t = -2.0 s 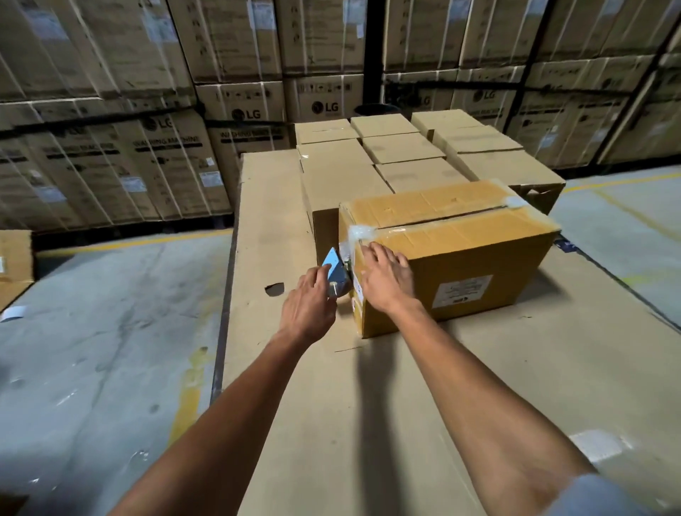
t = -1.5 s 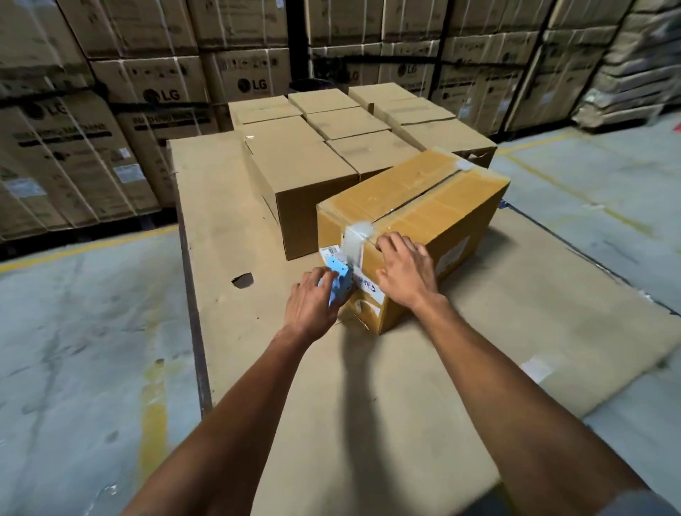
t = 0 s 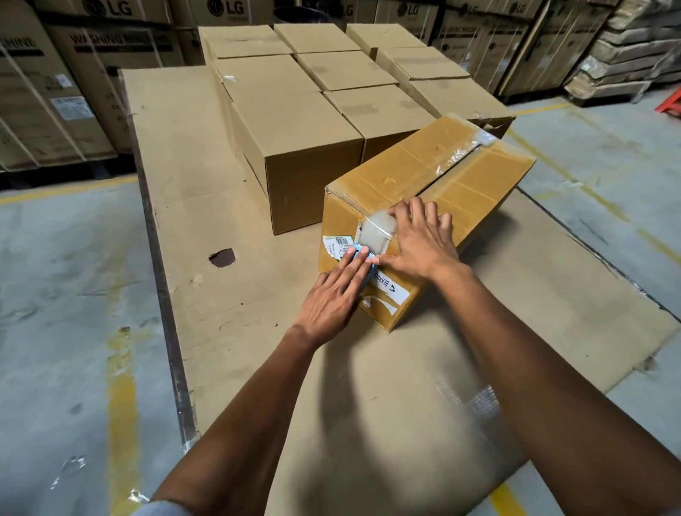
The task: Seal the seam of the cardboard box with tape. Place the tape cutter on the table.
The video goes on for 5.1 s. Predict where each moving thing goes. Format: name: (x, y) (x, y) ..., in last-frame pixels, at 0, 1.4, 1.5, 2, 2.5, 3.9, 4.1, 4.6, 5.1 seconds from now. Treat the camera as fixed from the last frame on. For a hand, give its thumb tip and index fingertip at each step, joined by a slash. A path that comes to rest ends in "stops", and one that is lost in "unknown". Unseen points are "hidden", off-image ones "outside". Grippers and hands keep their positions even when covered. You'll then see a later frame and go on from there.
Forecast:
blue tape cutter with tape roll: (360, 264) (346, 298) (346, 297) (346, 292) (347, 301) outside outside (396, 478) (298, 355)
left hand: (356, 298)/(365, 256) (340, 312)/(359, 264) (339, 312)/(359, 264) (345, 307)/(362, 260) (353, 304)/(356, 265) (353, 331)/(343, 281) (363, 342)/(336, 284) (343, 363)/(323, 303) (294, 365)/(287, 327)
right hand: (371, 258)/(399, 213) (366, 262)/(394, 211) (365, 261)/(394, 210) (364, 258)/(395, 206) (367, 261)/(396, 205) (350, 303)/(341, 274) (341, 304)/(346, 285) (321, 295)/(328, 302) (300, 316)/(309, 329)

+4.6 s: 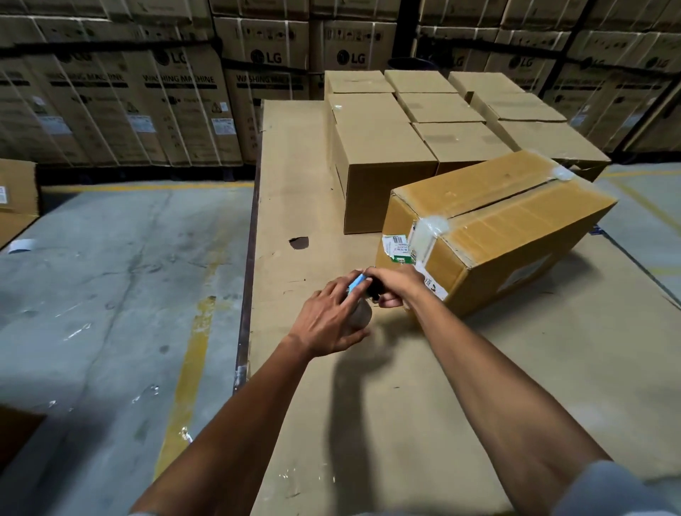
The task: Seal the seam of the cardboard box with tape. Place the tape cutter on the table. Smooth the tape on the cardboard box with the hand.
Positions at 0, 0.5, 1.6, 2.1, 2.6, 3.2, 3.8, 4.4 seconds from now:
yellow-brown cardboard box: (492, 229) (492, 229) (492, 229) (492, 229) (490, 235) (489, 245) stops
blue tape cutter with tape roll: (362, 299) (331, 274) (327, 264) stops
left hand: (370, 330)/(366, 277) (332, 331)/(334, 300) (302, 317)/(323, 282) (335, 305)/(335, 267) (408, 242)/(403, 213) (445, 246)/(434, 230) (434, 259)/(445, 228) (437, 248)/(447, 225)
right hand: (366, 273)/(371, 281) (346, 295)/(352, 311) (351, 321)/(348, 297) (362, 291)/(359, 270) (425, 230)/(449, 209) (454, 243)/(467, 235) (442, 268)/(468, 242) (442, 255)/(470, 235)

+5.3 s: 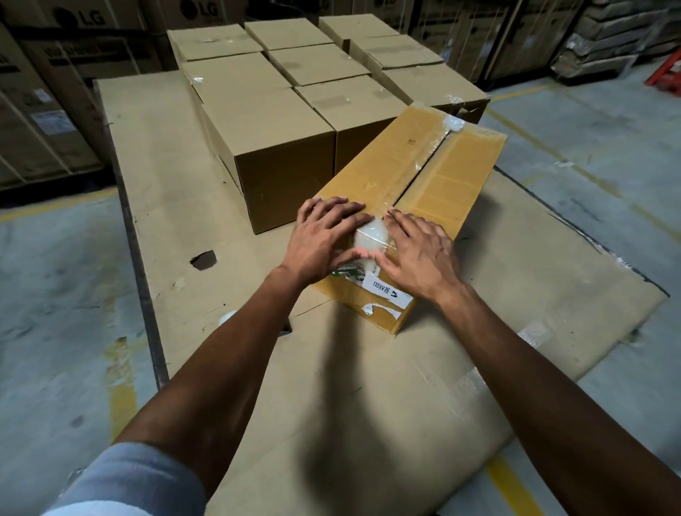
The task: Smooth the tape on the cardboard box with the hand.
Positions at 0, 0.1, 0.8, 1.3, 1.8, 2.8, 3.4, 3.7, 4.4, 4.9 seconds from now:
left hand: (367, 248)/(365, 209) (368, 254)/(364, 211) (365, 250)/(364, 209) (359, 230)/(367, 208) (361, 237)/(367, 205) (360, 239)/(362, 208) (363, 235)/(362, 209) (366, 252)/(365, 211) (372, 249)/(370, 215) (364, 250)/(368, 224)
right hand: (377, 248)/(393, 214) (376, 255)/(393, 215) (373, 256)/(393, 214) (371, 239)/(389, 213) (374, 239)/(391, 209) (374, 240)/(391, 214) (375, 239)/(390, 212) (374, 253)/(392, 209) (382, 250)/(383, 224) (382, 253)/(388, 230)

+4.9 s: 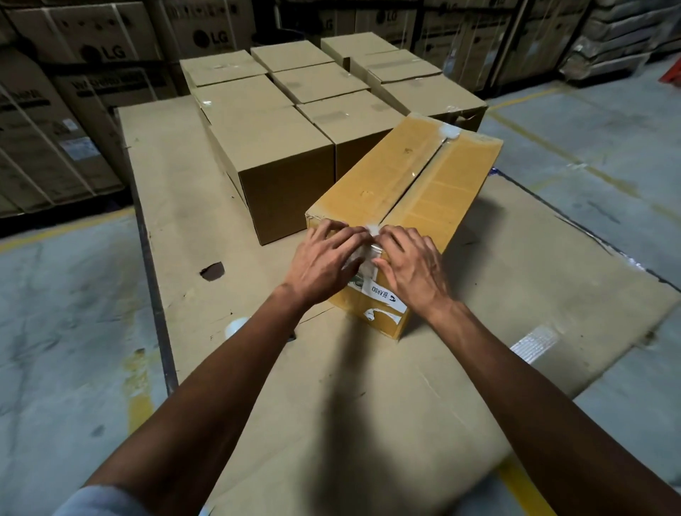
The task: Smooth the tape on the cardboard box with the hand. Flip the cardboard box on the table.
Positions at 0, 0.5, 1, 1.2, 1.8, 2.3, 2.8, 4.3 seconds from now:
yellow-brown cardboard box: (403, 216) (404, 218) (402, 215) (404, 217) (403, 215) (403, 214) (406, 215) (386, 210)
left hand: (360, 257)/(363, 232) (374, 263)/(367, 224) (374, 259)/(370, 222) (371, 258)/(368, 218) (375, 264)/(370, 220) (367, 256)/(367, 223) (408, 271)/(373, 213) (406, 237)/(393, 198)
right hand: (377, 259)/(382, 237) (375, 259)/(386, 227) (375, 256)/(386, 226) (378, 258)/(388, 229) (378, 252)/(384, 224) (373, 253)/(380, 221) (395, 241)/(392, 216) (452, 212)/(448, 176)

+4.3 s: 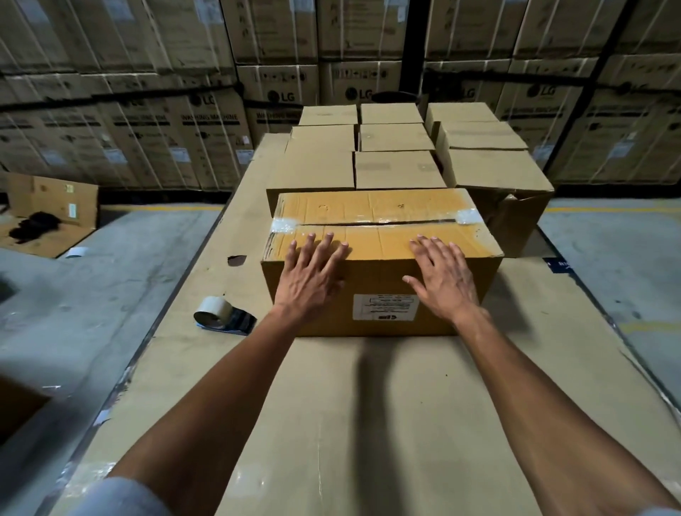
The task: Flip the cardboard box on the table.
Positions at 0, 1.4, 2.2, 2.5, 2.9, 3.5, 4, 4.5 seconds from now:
yellow-brown cardboard box: (381, 260) (393, 244) stops
blue tape cutter with tape roll: (223, 316) (223, 316) (220, 314) (223, 314) (225, 314) (226, 315) (231, 317) (239, 314)
left hand: (344, 280)/(341, 241) (234, 287)/(246, 263) (203, 307)/(211, 288) (206, 308)/(220, 293) (216, 308)/(221, 298) (208, 301)/(219, 294) (220, 304)/(217, 292) (218, 300)/(219, 287)
right hand: (408, 276)/(417, 240) (304, 287)/(298, 264) (244, 315)/(248, 325) (246, 321)/(249, 327) (250, 320)/(250, 322) (256, 326)/(253, 329) (259, 333)/(261, 332) (270, 332)/(279, 333)

